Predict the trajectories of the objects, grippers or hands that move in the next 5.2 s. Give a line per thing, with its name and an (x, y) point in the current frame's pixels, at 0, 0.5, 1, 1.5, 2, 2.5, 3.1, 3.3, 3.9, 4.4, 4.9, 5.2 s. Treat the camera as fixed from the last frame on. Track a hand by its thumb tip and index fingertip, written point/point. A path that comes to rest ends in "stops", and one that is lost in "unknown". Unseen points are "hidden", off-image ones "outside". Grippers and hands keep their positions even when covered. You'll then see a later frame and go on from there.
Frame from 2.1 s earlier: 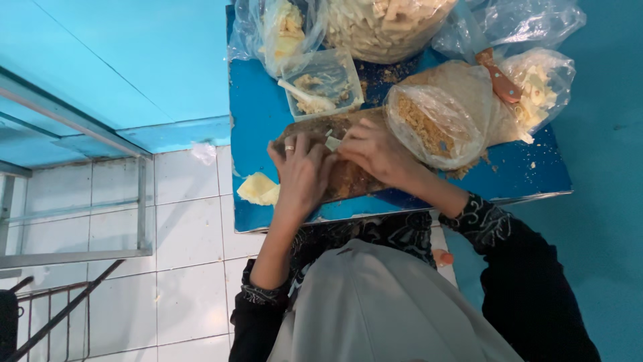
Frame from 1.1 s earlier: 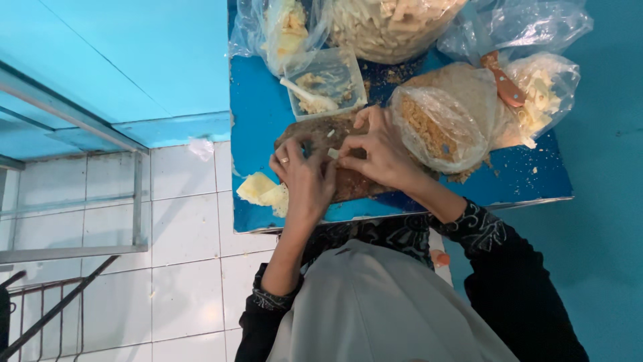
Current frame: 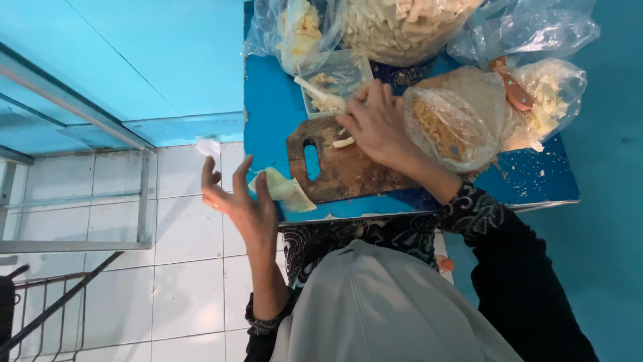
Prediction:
pale yellow pastry wrapper: (344, 143) (343, 148) (371, 129) hidden hidden hidden hidden hidden hidden hidden hidden hidden
pale yellow pastry wrapper: (275, 184) (271, 181) (288, 178) (290, 173) (340, 161) (359, 160) stops
left hand: (262, 175)/(251, 158) (292, 196)/(285, 181) (281, 175)/(274, 170) (293, 167)/(289, 164) (329, 164)/(318, 154) (342, 180)/(349, 162) (343, 181)/(352, 166) (344, 179)/(350, 163) (343, 184)/(348, 167) (345, 184)/(351, 170) (332, 170)/(327, 163) (339, 173)/(333, 169)
right hand: (337, 126)/(351, 117) (352, 150)/(351, 143) (378, 127)/(361, 119) outside (348, 159)/(342, 124) (465, 137)/(459, 124) (455, 138)/(462, 131) (442, 112)/(428, 87) (364, 79)/(352, 74) (379, 161)/(364, 141) (459, 150)/(448, 117) (453, 138)/(465, 122)

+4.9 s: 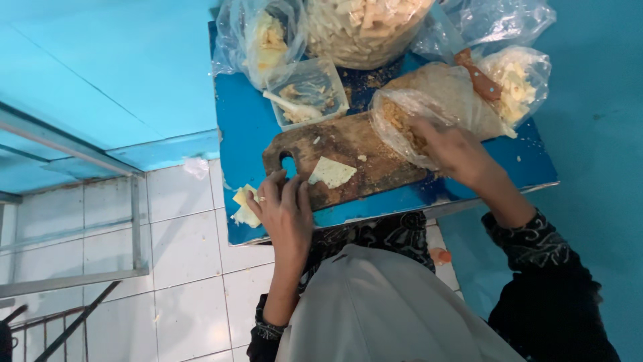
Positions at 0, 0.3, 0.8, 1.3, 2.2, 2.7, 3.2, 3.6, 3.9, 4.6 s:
pale yellow pastry wrapper: (333, 173) (333, 173) (333, 173) (333, 171) (328, 170) (324, 164) (327, 169) (326, 169) (323, 166) (321, 163)
left hand: (303, 185)/(297, 178) (311, 187)/(305, 184) (310, 183)/(309, 182) (320, 178)/(320, 165) (320, 185)/(320, 175) (322, 172)/(312, 160) (326, 181)/(320, 174) (321, 178)/(315, 172) (317, 180)/(316, 169) (246, 198)/(220, 185)
right hand: (430, 150)/(415, 119) (422, 140)/(431, 123) (334, 180)/(329, 164) (348, 169)/(354, 164) (342, 191)/(339, 174) (334, 172)/(337, 162) (336, 176)/(340, 170) (334, 179)/(335, 170) (331, 167)/(332, 159) (320, 157)/(324, 146)

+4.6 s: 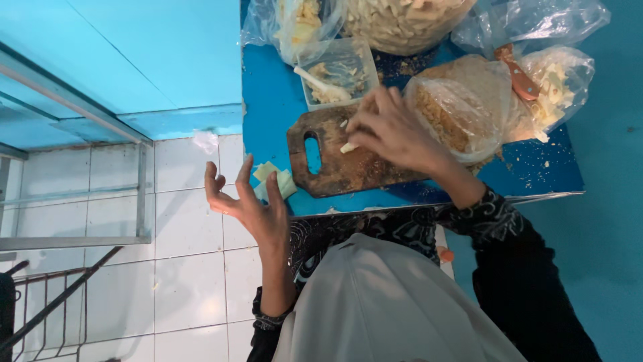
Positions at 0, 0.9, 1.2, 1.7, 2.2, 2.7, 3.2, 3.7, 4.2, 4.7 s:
pale yellow pastry wrapper: (350, 147) (361, 165) (365, 167) (397, 100) hidden hidden hidden hidden hidden hidden
pale yellow pastry wrapper: (278, 185) (278, 185) (278, 185) (278, 185) (279, 183) (279, 158) (283, 162) (313, 171) (389, 140) (357, 158)
pale yellow pastry wrapper: hidden hidden hidden hidden hidden hidden hidden hidden (281, 159) (273, 172)
left hand: (272, 174)/(250, 157) (359, 173)/(351, 160) (359, 175)/(360, 159) (340, 182)/(328, 150) (273, 188)/(256, 173) (273, 158)/(268, 156) (256, 157)/(267, 156) (303, 169)/(295, 175) (291, 170)/(290, 160) (341, 172)/(323, 139)
right hand: (351, 140)/(355, 130) (374, 165)/(369, 154) (377, 168)/(371, 158) (426, 97)/(423, 83) (478, 15)/outside (331, 158)/(319, 130) (307, 149)/(299, 124) (326, 161)/(321, 142) (404, 134)/(400, 120) (378, 146)/(381, 134)

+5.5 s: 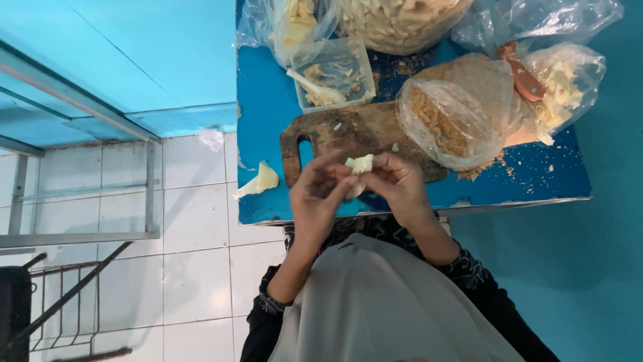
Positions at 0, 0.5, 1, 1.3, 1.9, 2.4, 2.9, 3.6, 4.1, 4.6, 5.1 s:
pale yellow pastry wrapper: (360, 168) (353, 174) (358, 163) (369, 164) (401, 133) (337, 155) (340, 148) stops
crumpled pastry wrapper scrap: hidden hidden hidden hidden (315, 181) (271, 147) (265, 152) stops
pale yellow pastry wrapper: (260, 181) (260, 181) (260, 181) (260, 181) (260, 181) (260, 181) (269, 173) (301, 178) (374, 146) (344, 182) (355, 159)
left hand: (351, 179)/(339, 154) (347, 176)/(344, 170) (346, 183)/(342, 179) (352, 186)/(345, 181) (304, 182)/(290, 178) (258, 156)/(261, 142) (267, 181)/(261, 175) (286, 182)/(299, 177) (270, 187)/(269, 173) (327, 184)/(318, 159) (335, 184)/(340, 160)
right hand: (366, 175)/(362, 168) (367, 177)/(363, 175) (378, 169)/(368, 163) (376, 165)/(373, 163) (396, 140)/(398, 131) (341, 165)/(339, 141) (351, 175)/(350, 161) (311, 180)/(314, 150) (378, 145)/(381, 126) (344, 170)/(338, 147) (352, 160)/(347, 131)

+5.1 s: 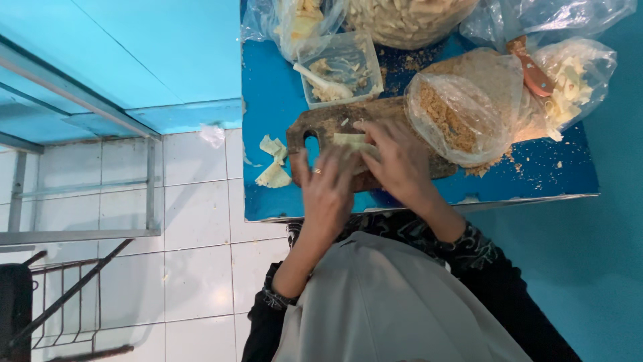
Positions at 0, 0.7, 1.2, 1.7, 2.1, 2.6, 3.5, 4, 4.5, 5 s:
left hand: (344, 175)/(349, 151) (347, 182)/(351, 159) (347, 179)/(348, 161) (348, 180)/(350, 161) (349, 177)/(351, 160) (347, 176)/(350, 161) (341, 174)/(333, 169) (338, 170)/(334, 165) (337, 163)/(337, 158) (349, 161)/(352, 147)
right hand: (361, 151)/(357, 122) (372, 73)/(356, 70) (362, 158)/(345, 141) (371, 75)/(340, 64) (370, 64)/(351, 63) (367, 122)/(329, 120) (463, 128)/(456, 97) (420, 131)/(431, 121) (380, 147)/(385, 133) (375, 152)/(377, 141)

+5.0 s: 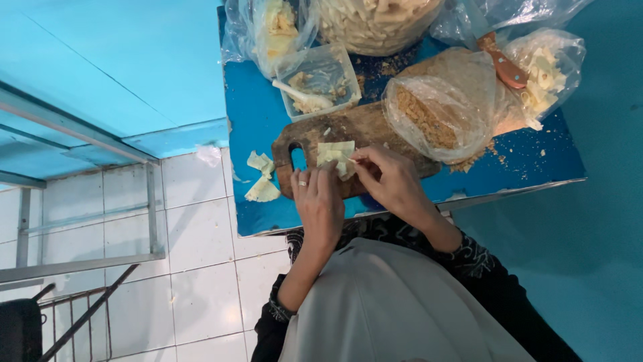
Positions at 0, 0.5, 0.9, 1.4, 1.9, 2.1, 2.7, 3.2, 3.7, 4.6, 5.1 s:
pale yellow pastry wrapper: (340, 164) (332, 169) (341, 171) (342, 166) (337, 161) (336, 162) (337, 161) (328, 134) (323, 147) hidden hidden
left hand: (333, 177)/(334, 163) (336, 179)/(331, 173) (331, 174)/(330, 169) (333, 169)/(326, 162) (331, 170)/(328, 162) (335, 169)/(329, 161) (329, 168)/(326, 161) (327, 173)/(316, 139) (330, 175)/(314, 141) (312, 178)/(300, 171) (322, 176)/(312, 176)
right hand: (357, 166)/(358, 155) (351, 178)/(345, 163) (352, 186)/(345, 169) (341, 168)/(345, 158) (344, 167)/(348, 159) (342, 165)/(346, 156) (342, 162)/(346, 155) (333, 149)/(335, 138) (327, 144)/(332, 130) unknown

